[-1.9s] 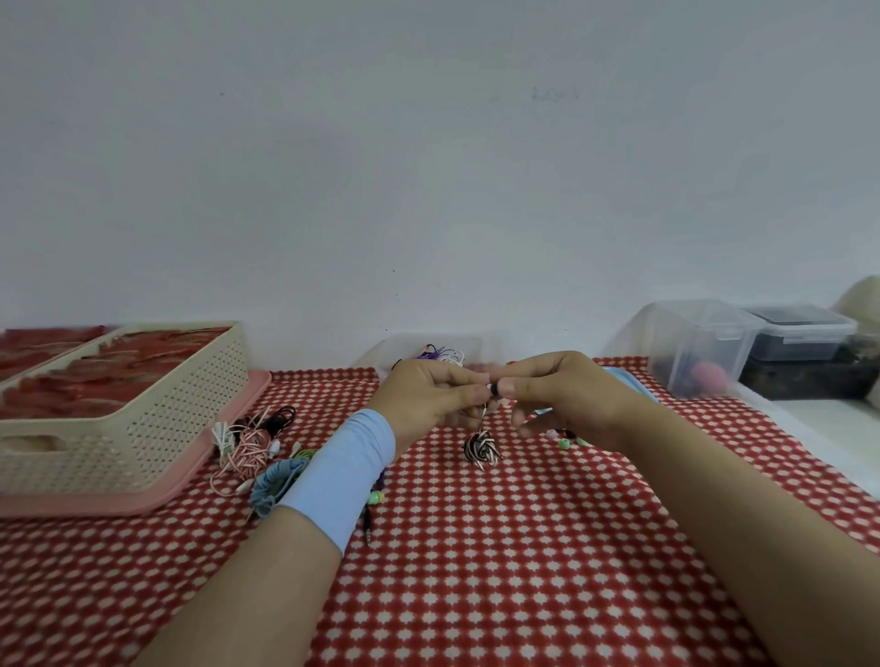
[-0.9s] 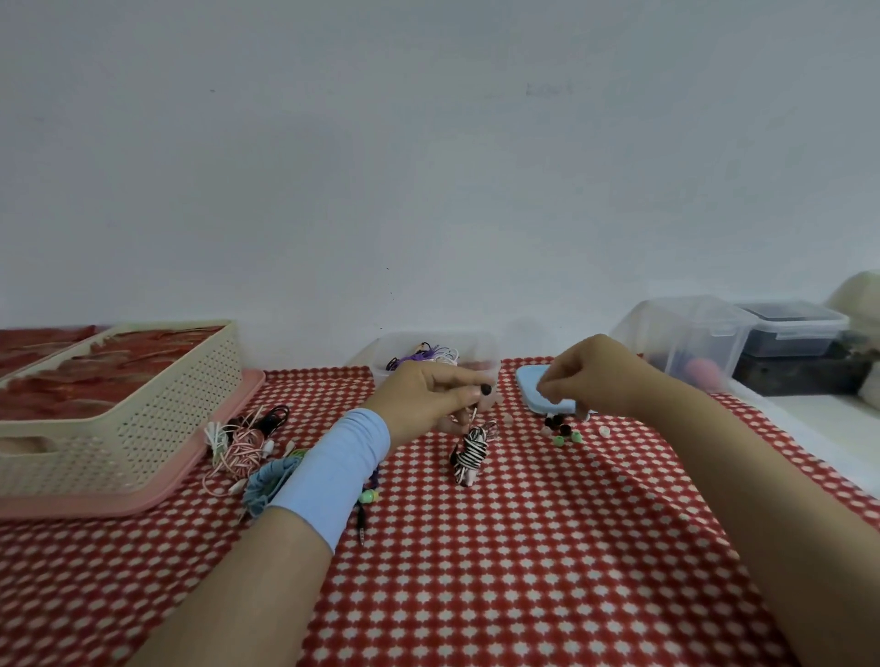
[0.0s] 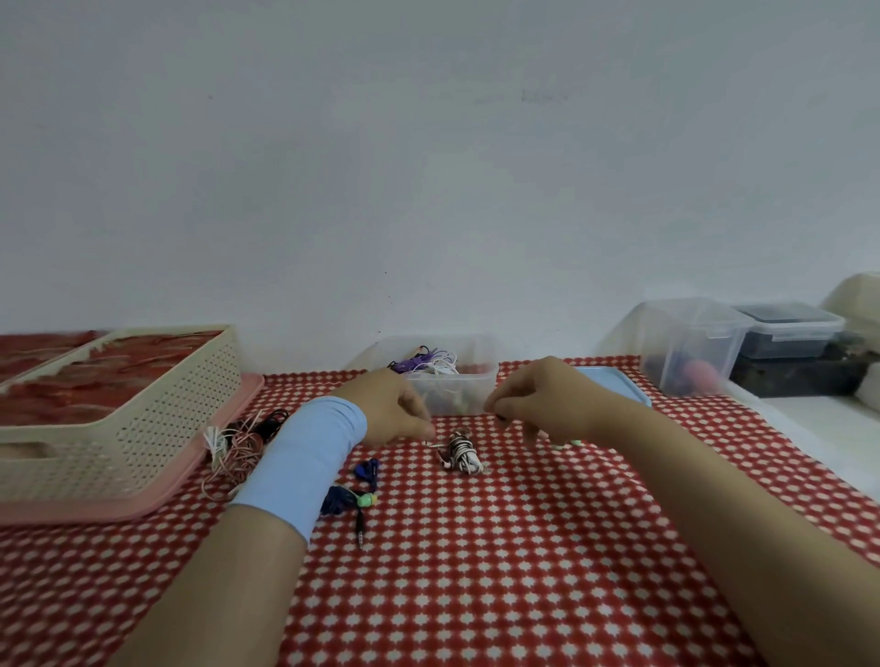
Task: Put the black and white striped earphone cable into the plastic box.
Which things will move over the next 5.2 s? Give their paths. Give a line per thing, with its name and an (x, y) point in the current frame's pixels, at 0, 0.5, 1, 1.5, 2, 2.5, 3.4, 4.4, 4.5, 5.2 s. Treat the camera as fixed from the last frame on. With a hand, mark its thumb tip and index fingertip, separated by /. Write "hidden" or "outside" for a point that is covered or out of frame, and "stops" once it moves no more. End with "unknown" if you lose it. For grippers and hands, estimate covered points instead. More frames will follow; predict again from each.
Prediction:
black and white striped earphone cable: (462, 455) (473, 463) (471, 446) (469, 425) (470, 430) (480, 440) (477, 438) (468, 441) (468, 441) (473, 450)
black ear tip: (458, 405) (440, 424) (422, 442) (495, 440) (481, 454) (498, 459) (500, 451) (488, 456) (486, 456) (496, 461)
black ear tip: (500, 417) (494, 405) (487, 393) (484, 369) (484, 375) (487, 385) (485, 384) (477, 390) (476, 389) (476, 396)
left hand: (438, 431)/(437, 426) (460, 468)/(464, 453) (463, 401)/(468, 404) (464, 370)/(480, 375) (472, 377)/(486, 376) (479, 391)/(485, 386) (472, 392)/(483, 383) (467, 396)/(478, 385) (466, 393)/(477, 384) (469, 400)/(483, 392)
right hand: (502, 408)/(490, 415) (492, 418)/(488, 420) (492, 394)/(489, 399) (488, 374)/(478, 372) (489, 381)/(475, 380) (490, 390)/(475, 385) (490, 382)/(488, 387) (486, 392)/(473, 383) (484, 390)/(476, 383) (483, 398)/(479, 393)

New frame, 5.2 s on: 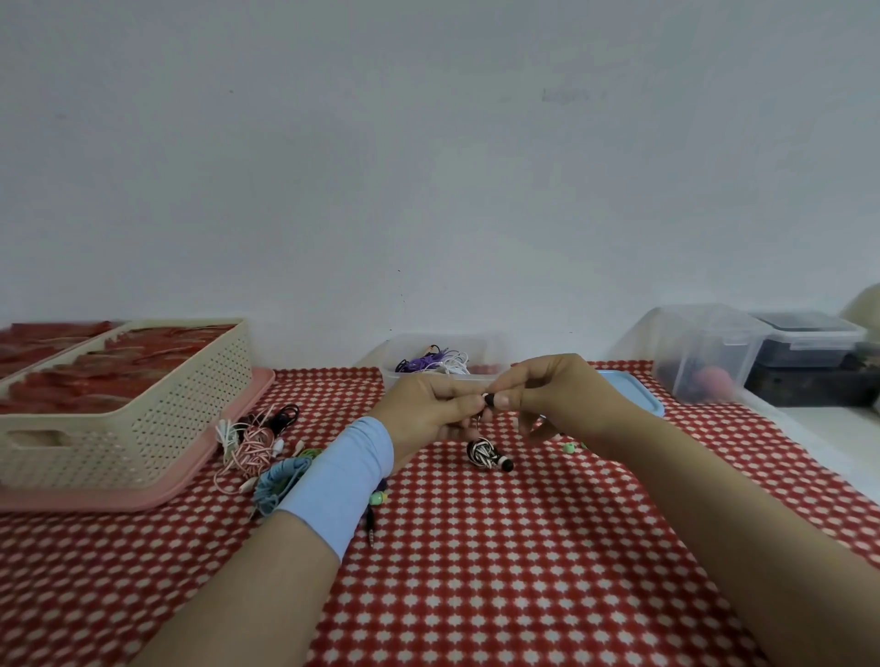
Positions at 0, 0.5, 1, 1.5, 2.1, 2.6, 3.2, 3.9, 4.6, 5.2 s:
black and white striped earphone cable: (484, 452) (485, 447) (492, 431) (479, 426) (482, 434) (486, 440) (477, 431) (483, 434) (472, 448) (486, 427)
black ear tip: (507, 465) (510, 456) (517, 440) (492, 450) (486, 459) (506, 458) (492, 456) (498, 461) (492, 470) (509, 438)
black ear tip: (490, 399) (486, 392) (489, 377) (493, 379) (491, 383) (495, 383) (492, 375) (496, 379) (484, 394) (488, 373)
left hand: (482, 403)/(495, 394) (479, 396)/(492, 394) (480, 386)/(489, 372) (480, 382)/(496, 368) (482, 386)/(499, 378) (484, 389)/(493, 392) (482, 382)/(489, 372) (487, 385)/(498, 374) (477, 399)/(485, 392) (477, 379)/(491, 379)
right hand: (496, 401)/(492, 396) (492, 394)/(486, 389) (491, 380)/(488, 377) (499, 380)/(487, 386) (495, 387)/(493, 392) (501, 391)/(489, 380) (493, 383)/(487, 380) (499, 380)/(488, 385) (488, 396)/(485, 395) (498, 369)/(489, 374)

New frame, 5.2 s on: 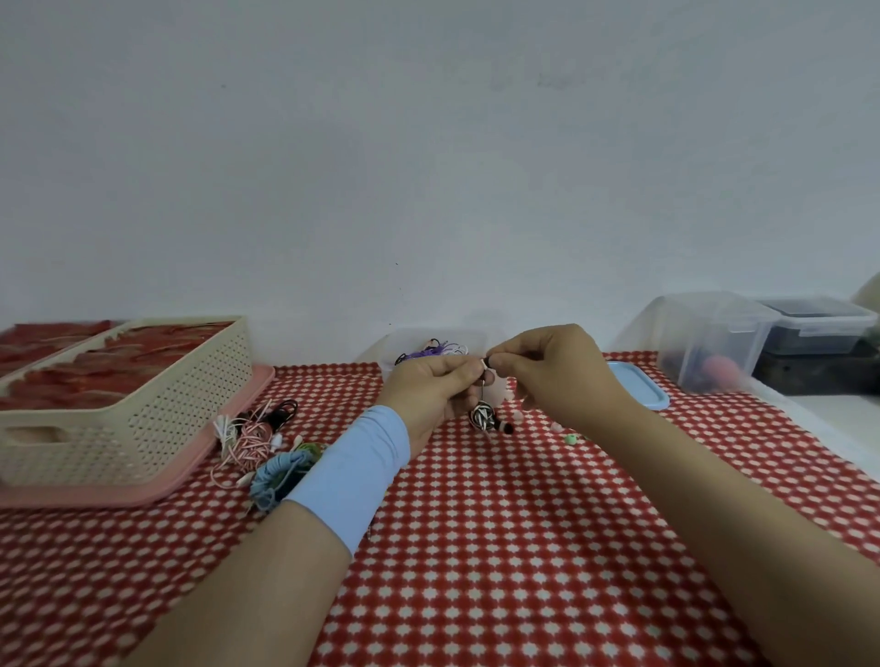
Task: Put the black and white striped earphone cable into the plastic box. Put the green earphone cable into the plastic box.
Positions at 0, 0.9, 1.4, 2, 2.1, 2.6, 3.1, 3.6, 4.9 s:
black and white striped earphone cable: (485, 417) (496, 419) (490, 428) (486, 436) (491, 440) (493, 424) (497, 382) (482, 316) (475, 349)
black ear tip: (509, 428) (502, 445) (509, 444) (493, 464) (501, 463) (517, 443) hidden hidden hidden
black ear tip: (487, 362) (483, 359) (489, 369) (494, 372) (489, 375) (493, 362) (453, 342) (442, 291) hidden
left hand: (476, 368)/(491, 369) (479, 370)/(491, 368) (483, 377)/(492, 377) (491, 378)/(505, 381) (486, 376)/(498, 381) (485, 365)/(500, 364) (459, 353)/(465, 341) (443, 297)/(449, 286) (333, 444)/(341, 433)
right hand: (497, 358)/(488, 363) (492, 357)/(484, 355) (491, 375)/(480, 360) (496, 368)/(482, 372) (493, 370)/(478, 373) (495, 349)/(476, 354) (496, 391)/(488, 392) (483, 320)/(481, 317) (359, 453)/(373, 445)

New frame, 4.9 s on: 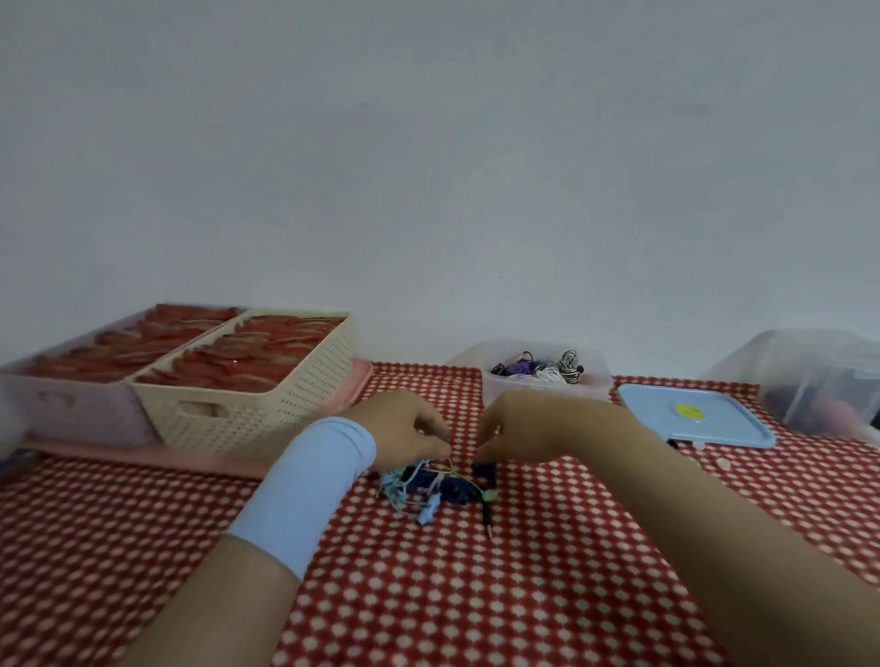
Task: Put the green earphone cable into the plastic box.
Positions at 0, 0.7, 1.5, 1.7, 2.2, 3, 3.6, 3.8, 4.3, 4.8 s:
green earphone cable: (448, 470) (448, 470) (420, 444) (415, 420) (447, 315) (617, 459) (687, 496) (619, 459) (608, 457) (605, 462)
dark blue earphone cable: (454, 488) (497, 472) (520, 499) stops
green ear tip: (676, 468) (676, 468) (676, 468) (676, 468) (676, 468) (676, 468) (646, 437) (636, 427) (610, 400) (613, 403)
left hand: (453, 448)/(455, 437) (466, 463)/(483, 433) (411, 458)/(441, 405) (411, 468)/(431, 402) (441, 327)/(454, 334) (610, 440)/(616, 433) (650, 471)/(646, 462) (615, 405)/(621, 404) (598, 400)/(611, 397) (599, 404)/(608, 398)
right hand: (471, 457)/(478, 451) (513, 438)/(489, 431) (420, 470)/(434, 462) (431, 418)/(446, 436) (502, 356)/(500, 389) (659, 432)/(654, 431) (660, 450)/(652, 449) (638, 414)/(637, 415) (614, 397)/(609, 406) (618, 409)/(606, 406)

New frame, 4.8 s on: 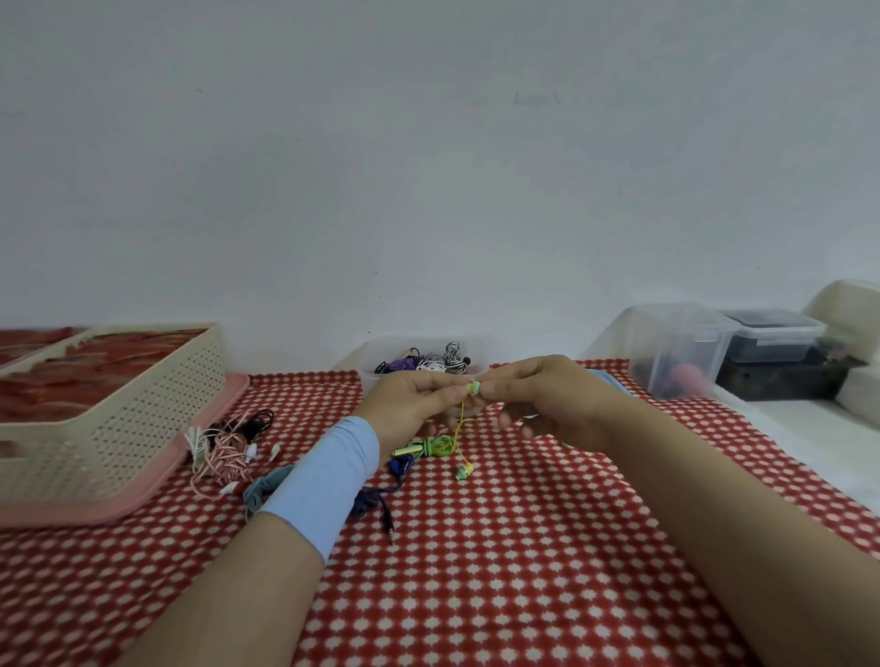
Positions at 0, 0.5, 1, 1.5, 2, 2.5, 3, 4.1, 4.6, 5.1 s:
green earphone cable: (439, 446) (437, 450) (435, 447) (440, 449) (442, 458) (442, 457) (439, 451) (450, 451) (454, 453) (476, 458)
green ear tip: (476, 388) (470, 390) (471, 389) (474, 391) (473, 389) (479, 386) (477, 389) (481, 384) (480, 378) (504, 435)
left hand: (466, 390)/(475, 384) (459, 391)/(470, 385) (461, 391)/(475, 386) (467, 394)/(481, 388) (464, 390)/(470, 383) (468, 393)/(472, 383) (467, 395)/(478, 388) (472, 391)/(481, 387) (479, 388)/(479, 381) (476, 466)/(476, 452)
right hand: (480, 392)/(472, 391) (475, 396)/(466, 391) (478, 390)/(466, 392) (480, 394)/(468, 393) (477, 394)/(467, 385) (479, 393)/(472, 384) (483, 389)/(467, 386) (489, 384)/(469, 384) (486, 382)/(483, 382) (537, 397)/(531, 403)

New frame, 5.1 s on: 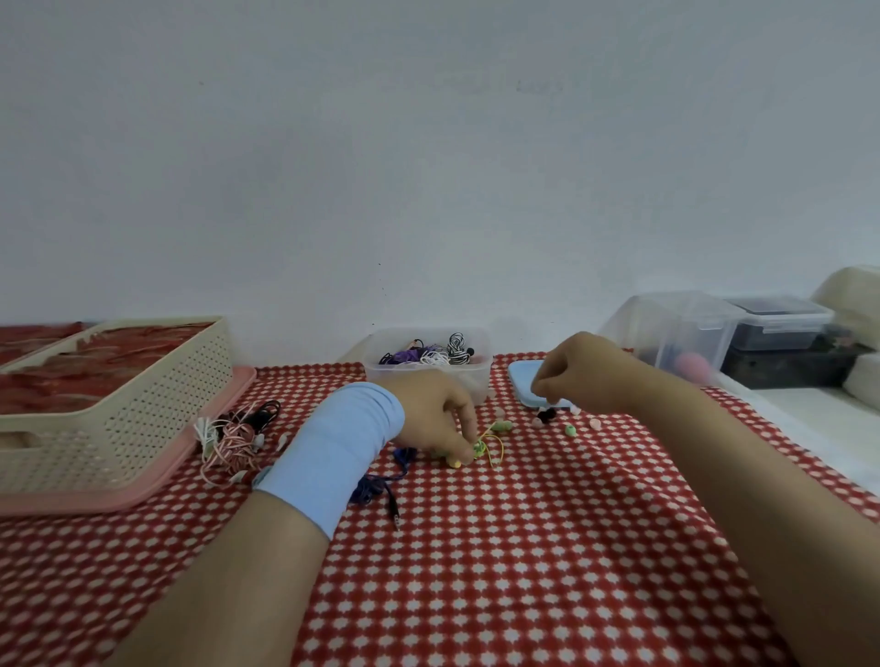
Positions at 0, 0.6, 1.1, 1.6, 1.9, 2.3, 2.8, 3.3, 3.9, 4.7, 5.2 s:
green earphone cable: (480, 446) (481, 444) (476, 436) (471, 426) (473, 425) (467, 422) (468, 423) (471, 427) stops
green ear tip: (569, 430) hidden hidden hidden (495, 366) (489, 363) (489, 374) (495, 377) (481, 364) (480, 377) (483, 364)
left hand: (480, 454)/(479, 440) (471, 455)/(473, 445) (463, 443)/(464, 435) (470, 403)/(470, 402) (473, 376)/(487, 376) (472, 385)/(477, 375) (479, 381)/(484, 373) (485, 383)/(490, 377) (478, 367)/(484, 373) (472, 381)/(484, 384) (474, 372)/(477, 367)
right hand: (540, 386)/(535, 392) (527, 397)/(525, 401) (497, 390)/(505, 404) (497, 377)/(490, 387) (500, 364)/(491, 366) (494, 368)/(484, 367) (492, 377)/(483, 382) (497, 387)/(488, 392) (484, 367)/(482, 365) (485, 382)/(474, 384) (485, 368)/(478, 365)

